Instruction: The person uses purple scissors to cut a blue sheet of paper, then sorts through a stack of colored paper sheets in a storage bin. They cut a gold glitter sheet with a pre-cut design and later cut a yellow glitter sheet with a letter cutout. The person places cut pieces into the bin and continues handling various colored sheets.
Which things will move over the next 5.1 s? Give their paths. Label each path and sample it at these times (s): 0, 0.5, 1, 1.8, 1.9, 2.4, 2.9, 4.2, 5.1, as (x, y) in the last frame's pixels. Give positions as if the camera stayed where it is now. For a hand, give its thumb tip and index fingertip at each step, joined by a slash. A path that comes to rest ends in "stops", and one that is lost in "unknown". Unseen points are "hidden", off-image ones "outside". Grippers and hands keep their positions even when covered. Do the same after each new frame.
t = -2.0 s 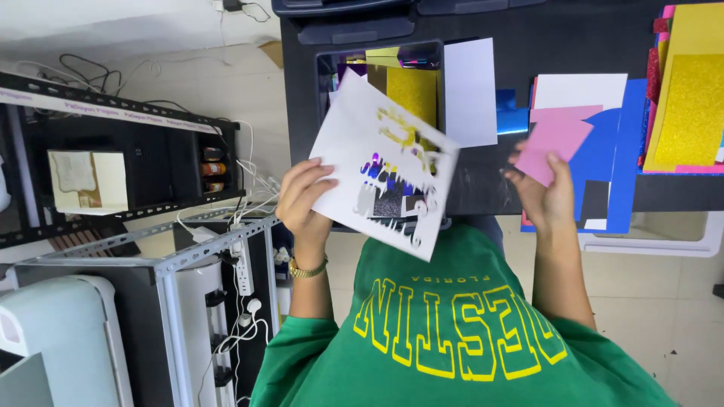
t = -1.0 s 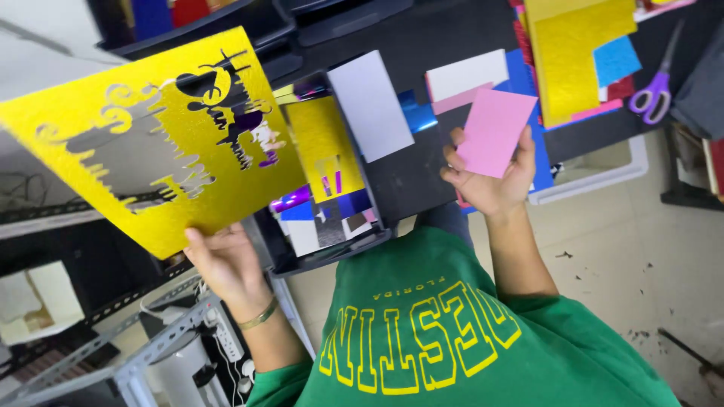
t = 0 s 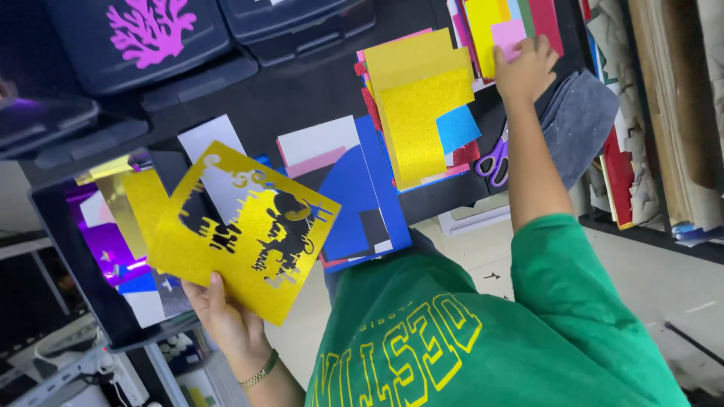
small pink card: (509, 37) (513, 55) stops
gold glitter sheet with cut-out lettering: (244, 230) (301, 175) (309, 167) (325, 152) (331, 152) (336, 155) (337, 150) (333, 147) (378, 165)
purple-handled scissors: (500, 149) (502, 143) (529, 165) (387, 258) (386, 258) (387, 259) (386, 251) (379, 252) (384, 239)
left hand: (215, 276)/(186, 257) (283, 218)/(229, 206) (273, 215)/(233, 185) (268, 218)/(200, 194) (274, 220)/(207, 196) (282, 220)/(216, 199) (285, 213)/(215, 192) (304, 216)/(247, 193) (336, 224)/(306, 190)
right hand: (498, 50)/(515, 51) (491, 167)/(505, 162) (500, 202)/(522, 177) (409, 303)/(390, 258) (408, 302)/(390, 259) (406, 305)/(390, 260) (404, 296)/(393, 256) (393, 295)/(384, 255) (401, 288)/(386, 245)

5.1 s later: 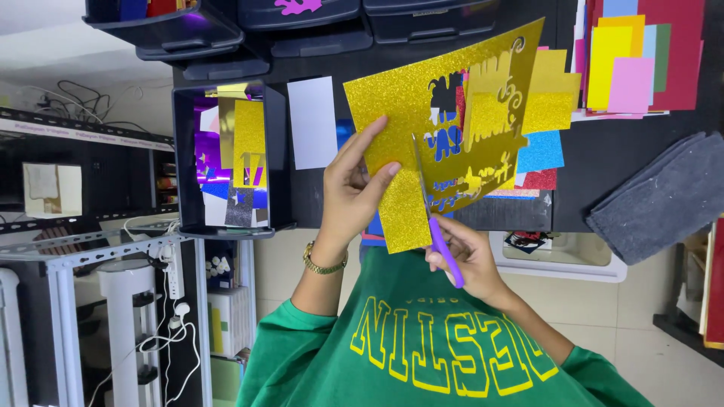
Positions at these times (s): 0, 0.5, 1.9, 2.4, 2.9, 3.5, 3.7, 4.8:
gold glitter sheet with cut-out lettering: (447, 130) (445, 125) (458, 158) (446, 170) (440, 172) (431, 183) stops
purple-handled scissors: (428, 209) (427, 203) (430, 196) (413, 185) (427, 177) (521, 127) (567, 150) (566, 194)
plain gold glitter strip: hidden hidden hidden (396, 201) (398, 179) (488, 141) stops
left hand: (392, 164)/(378, 121) (393, 161)/(379, 118) (413, 187)/(403, 146) (404, 196)/(395, 157) (404, 189)/(396, 152) (413, 197)/(402, 147) stops
right hand: (427, 257)/(428, 215) (424, 252)/(428, 211) (430, 235)/(429, 199) (413, 214)/(412, 190) (416, 205)/(427, 181) (518, 160)/(533, 140) (552, 177)/(573, 161) (460, 212)/(472, 208)

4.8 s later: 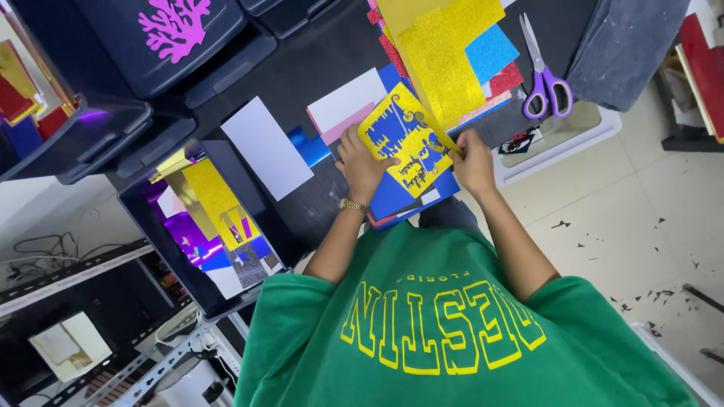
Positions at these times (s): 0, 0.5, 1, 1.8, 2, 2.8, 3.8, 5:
gold glitter sheet with cut-out lettering: (407, 140) (611, 131) (582, 153) hidden hidden hidden hidden hidden
left hand: (399, 160)/(358, 124) (393, 157)/(376, 135) (397, 153)/(381, 137) (372, 213)/(346, 202) (358, 213)/(330, 210) (199, 257)/(151, 260) (201, 240)/(167, 245) (223, 232)/(205, 224)
right hand: (450, 154)/(459, 144) (630, 177)/(646, 174) (596, 185)/(603, 180) (563, 158)/(551, 160) (540, 166)/(538, 168) (443, 218)/(431, 219) (318, 232)/(312, 223) (511, 113)/(517, 103)

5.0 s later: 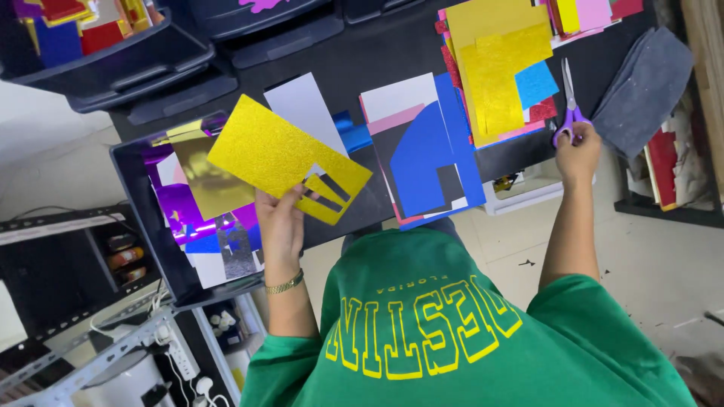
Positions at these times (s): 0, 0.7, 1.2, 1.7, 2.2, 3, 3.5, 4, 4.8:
purple-handled scissors: (571, 110) (626, 118) (504, 126) (496, 131) (381, 205) (385, 201) (394, 195) (409, 183) (388, 202)
gold glitter sheet with 17 cutout: (287, 158) (349, 142) (377, 134) (343, 152) (321, 145) (341, 141) (363, 152) (387, 147) (352, 148)
left hand: (300, 184)/(282, 172) (352, 166)/(338, 169) (355, 163)/(342, 150) (285, 201)/(257, 171) (266, 204)/(228, 177) (283, 194)/(248, 163) (303, 195)/(272, 160) (334, 190)/(307, 156) (349, 179)/(339, 168)
right hand: (561, 135)/(568, 127) (613, 131)/(620, 130) (448, 158)/(464, 145) (432, 174)/(447, 156) (374, 257)/(374, 239) (371, 245)/(381, 242) (377, 235)/(388, 230) (390, 220)/(404, 224) (387, 249)/(387, 227)

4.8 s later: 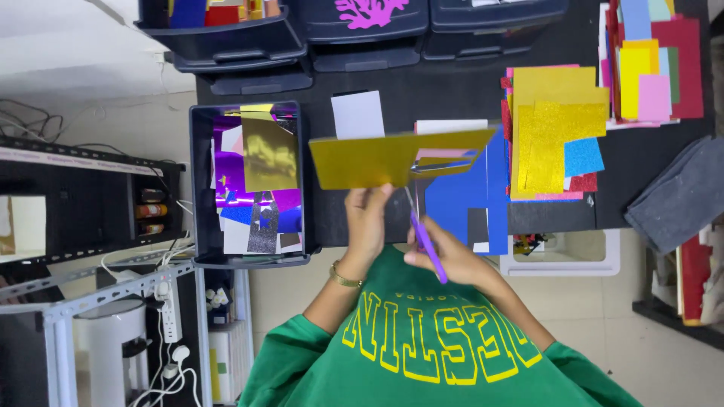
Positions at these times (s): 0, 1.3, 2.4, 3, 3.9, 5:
purple-handled scissors: (415, 218) (389, 230) (395, 226) (397, 220) stops
gold glitter sheet with 17 cutout: (398, 158) (288, 147) (302, 146) (300, 143) (323, 152) (340, 162)
left hand: (388, 184)/(383, 172) (274, 172)/(249, 153) (284, 171)/(263, 146) (285, 166)/(264, 141) (305, 173)/(290, 148) (322, 180)/(311, 155)
right hand: (407, 257)/(410, 238) (371, 277)/(374, 260) (376, 272)/(381, 259) (378, 265)/(392, 261) (372, 258)/(382, 255) (368, 254)/(379, 252)

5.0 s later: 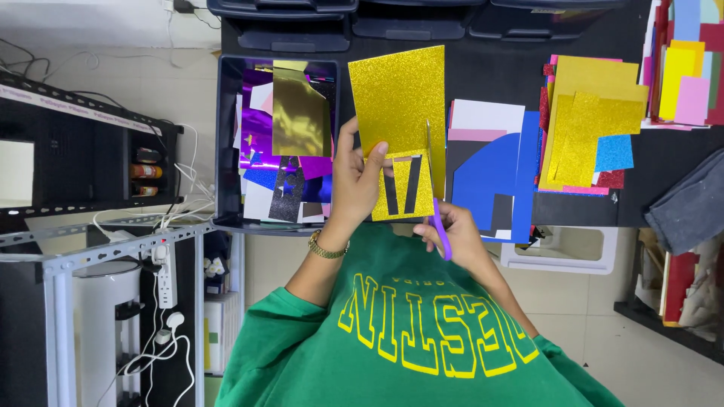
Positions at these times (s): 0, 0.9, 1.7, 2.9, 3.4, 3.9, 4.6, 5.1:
purple-handled scissors: (434, 197) (397, 185) (390, 187) stops
gold glitter sheet with 17 cutout: (399, 127) (294, 100) (514, 125) (573, 144) stops
small gold square with 17 cutout: hidden (336, 171) (562, 215) (567, 257) hidden hidden hidden hidden
left hand: (383, 143)/(373, 115) (293, 139)/(268, 120) (505, 148)/(492, 126) (604, 161)/(608, 130) outside unknown
right hand: (412, 228)/(422, 227) (414, 212)/(421, 187) (569, 236)/(567, 231) (561, 262)/(561, 259) (554, 266)/(544, 266) (516, 268)/(509, 268) (455, 249)/(450, 249) (451, 255)/(450, 254)

